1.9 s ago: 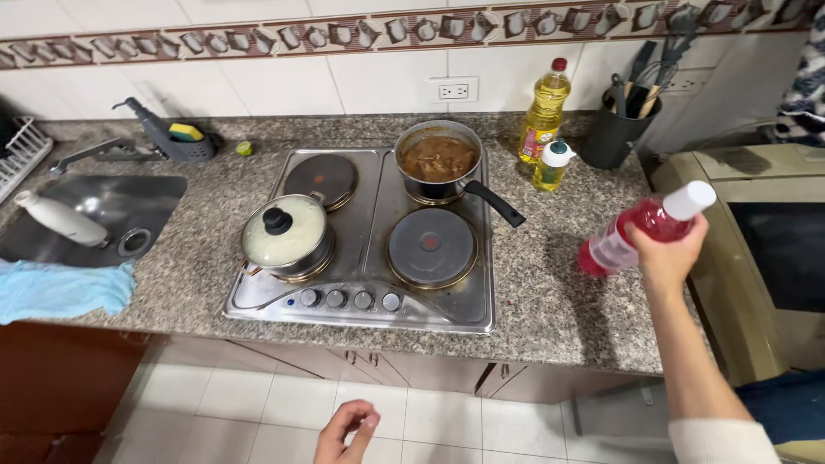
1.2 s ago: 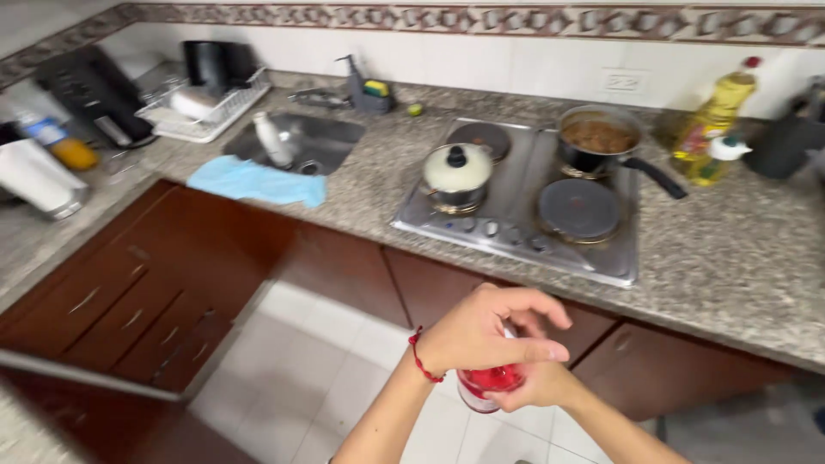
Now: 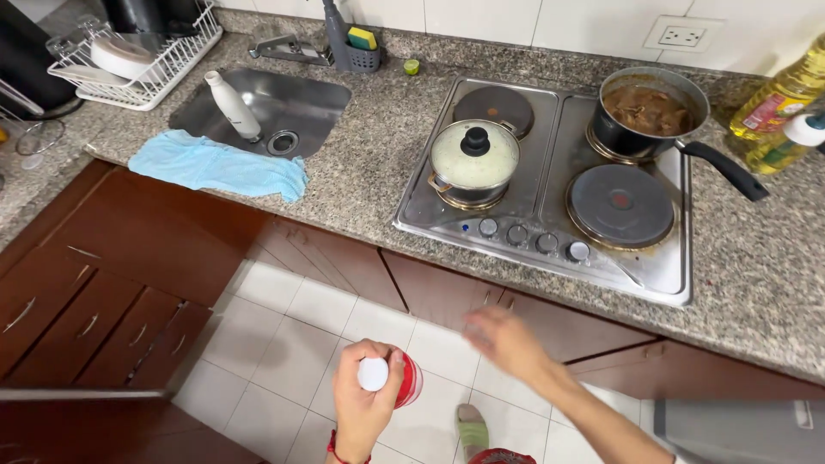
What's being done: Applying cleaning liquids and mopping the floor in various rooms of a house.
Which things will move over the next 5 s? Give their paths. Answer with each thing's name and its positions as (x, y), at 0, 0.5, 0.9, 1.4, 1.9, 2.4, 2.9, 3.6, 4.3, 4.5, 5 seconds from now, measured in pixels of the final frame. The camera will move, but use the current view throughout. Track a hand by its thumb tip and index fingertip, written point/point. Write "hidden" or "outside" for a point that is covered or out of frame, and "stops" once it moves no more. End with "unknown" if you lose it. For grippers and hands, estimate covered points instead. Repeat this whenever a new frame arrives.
clear bottle of pink cleaning liquid: (398, 379) (400, 336) (403, 328) (401, 296) (385, 258) (390, 279) (437, 292) (463, 351) (324, 450) (297, 452) (260, 401)
white bottle cap: (373, 374) (377, 340) (379, 339) (384, 310) (373, 275) (376, 283) (421, 314) (451, 368) (276, 450) (251, 440) (163, 412)
left hand: (400, 355)/(379, 354) (400, 321)/(381, 319) (401, 321)/(384, 321) (406, 296)/(390, 293) (397, 271)/(381, 262) (399, 290)/(389, 279) (453, 317)/(433, 309) (481, 363)/(465, 356) (299, 432)/(262, 421) (266, 462)/(234, 422) (181, 426)/(159, 381)
right hand: (471, 340)/(468, 319) (488, 239)/(487, 228) (505, 240)/(499, 234) (493, 243)/(502, 222) (499, 250)/(504, 235) (389, 319)/(383, 270) (576, 268)/(578, 246) (498, 379)/(485, 314) (326, 448)/(342, 384) outside/(313, 387) (245, 431)/(246, 356)

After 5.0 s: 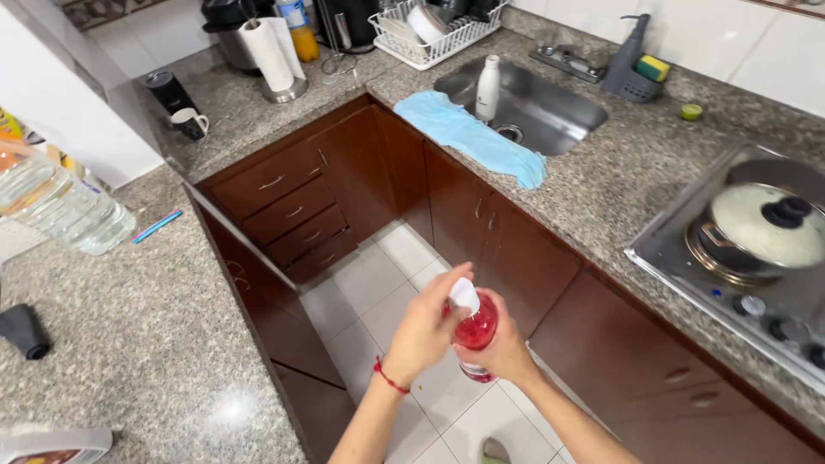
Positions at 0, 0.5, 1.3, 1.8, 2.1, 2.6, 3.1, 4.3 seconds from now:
clear bottle of pink cleaning liquid: (476, 333) (448, 291) (398, 244) (402, 226) (405, 223) (407, 226) (438, 250) outside
white bottle cap: (463, 295) (419, 258) (305, 221) (297, 354) (304, 379) (304, 373) (305, 393) outside
left hand: (471, 313)/(469, 271) (433, 265)/(423, 231) (313, 213)/(303, 210) (309, 345)/(303, 343) (317, 371)/(310, 367) (317, 366)/(310, 361) (320, 385)/(315, 378) outside
right hand: (456, 349)/(477, 290) (433, 309)/(439, 254) (392, 262)/(393, 219) (394, 234)/(391, 201) (395, 229)/(395, 195) (398, 230)/(400, 197) (426, 253)/(430, 218) outside/(616, 441)

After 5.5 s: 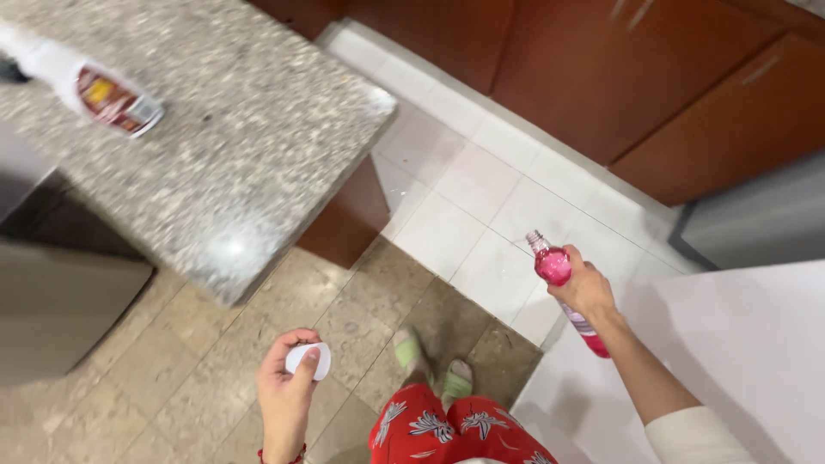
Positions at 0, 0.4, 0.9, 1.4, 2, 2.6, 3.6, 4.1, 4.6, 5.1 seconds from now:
clear bottle of pink cleaning liquid: (567, 291) (481, 321) (346, 362) (190, 379) (6, 425) outside outside outside outside outside
white bottle cap: (308, 361) outside outside outside outside outside outside outside outside outside
left hand: (314, 350)/(314, 338) outside outside outside outside outside outside outside outside outside
right hand: (550, 288)/(567, 245) (466, 325)/(467, 278) (332, 372)/(323, 322) (180, 394)/(154, 357) (2, 443)/outside outside outside outside outside outside

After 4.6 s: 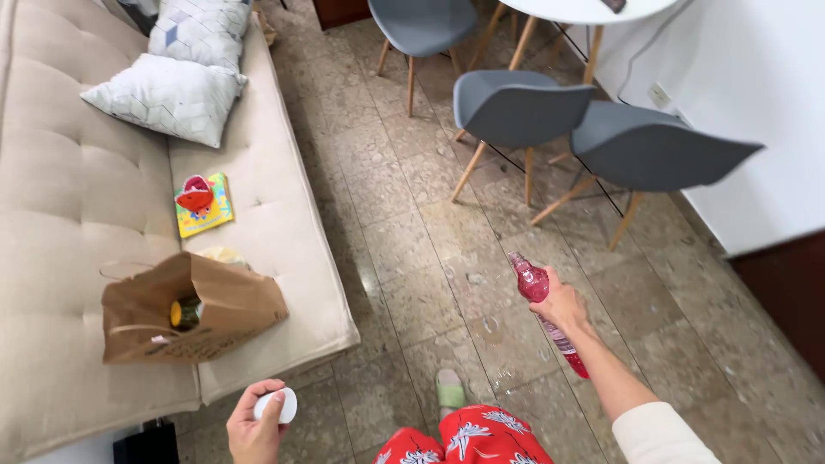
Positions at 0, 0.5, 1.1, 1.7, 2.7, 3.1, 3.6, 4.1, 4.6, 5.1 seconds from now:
clear bottle of pink cleaning liquid: (548, 313) (469, 193) (408, 102) (362, 32) outside (379, 80) (389, 215) (344, 339) (235, 456) outside
white bottle cap: (276, 406) (243, 264) (203, 151) (199, 72) outside outside (386, 11) (485, 123) (555, 288) outside
left hand: (280, 393)/(278, 386) (246, 255)/(246, 251) (206, 144)/(205, 142) (200, 67)/(202, 66) outside outside (389, 9)/(393, 10) (489, 126)/(497, 127) (558, 294)/(564, 301) outside
right hand: (532, 304)/(546, 269) (454, 193)/(465, 162) (395, 98)/(406, 73) (352, 29)/(361, 6) outside (370, 77)/(393, 63) (388, 199)/(421, 208) (362, 329)/(369, 376) (251, 457)/outside outside

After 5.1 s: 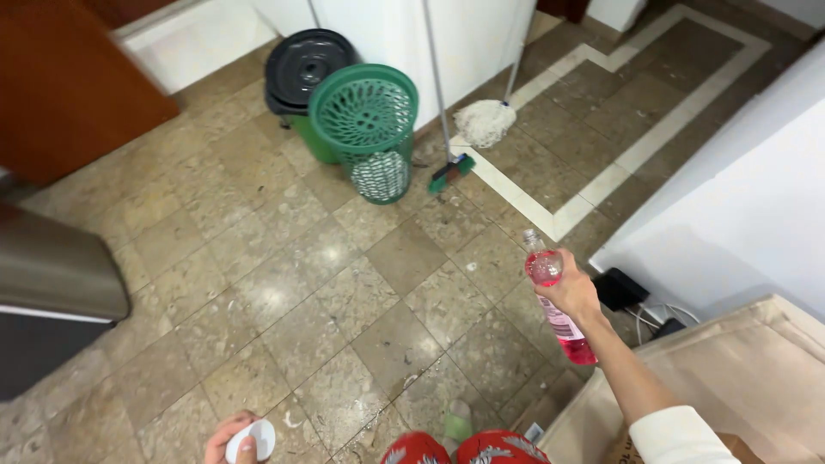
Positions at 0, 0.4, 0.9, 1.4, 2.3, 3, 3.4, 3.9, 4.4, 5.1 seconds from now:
clear bottle of pink cleaning liquid: (558, 300) (584, 254) (595, 202) (624, 150) (694, 81) (737, 41) (738, 24) (756, 6) outside outside
white bottle cap: (251, 442) (298, 299) (366, 169) (436, 129) (465, 92) (544, 48) (549, 20) (578, 20) (603, 31) (608, 15)
left hand: (251, 434)/(249, 424) (297, 293)/(295, 286) (369, 164)/(366, 160) (437, 124)/(435, 122) (469, 88)/(467, 86) (548, 47)/(546, 45) (551, 18)/(549, 18) (583, 19)/(579, 18) (604, 30)/(598, 27) (608, 11)/(603, 11)
right hand: (535, 286)/(563, 247) (565, 244)/(586, 214) (581, 193)/(606, 169) (608, 145)/(629, 123) (681, 75)/(708, 58) (724, 36)/(746, 23) (726, 18)/(751, 6) (744, 2)/outside outside outside

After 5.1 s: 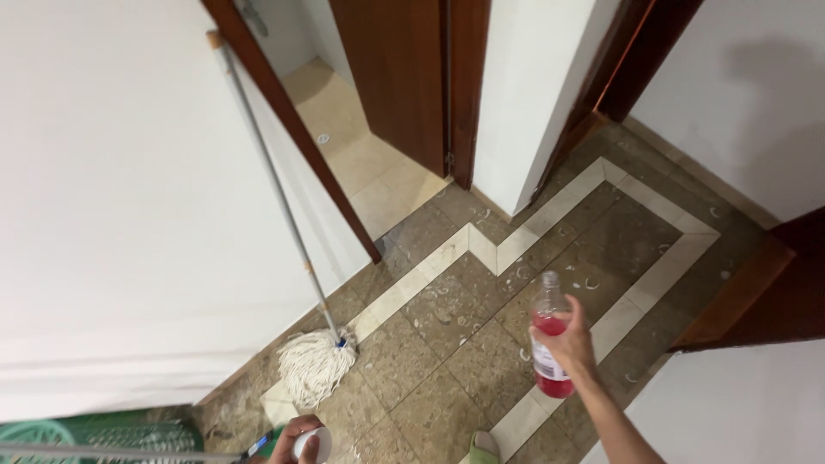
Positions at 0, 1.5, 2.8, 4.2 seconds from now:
clear bottle of pink cleaning liquid: (552, 339) (588, 223) (393, 72) (325, 44)
white bottle cap: (312, 446) (495, 165) (338, 134) (269, 79)
left hand: (315, 435)/(314, 425) (504, 166)/(502, 167) (340, 127)/(340, 130) (271, 73)/(271, 76)
right hand: (532, 330)/(571, 295) (567, 221)/(598, 198) (382, 78)/(377, 55) (318, 47)/(311, 35)

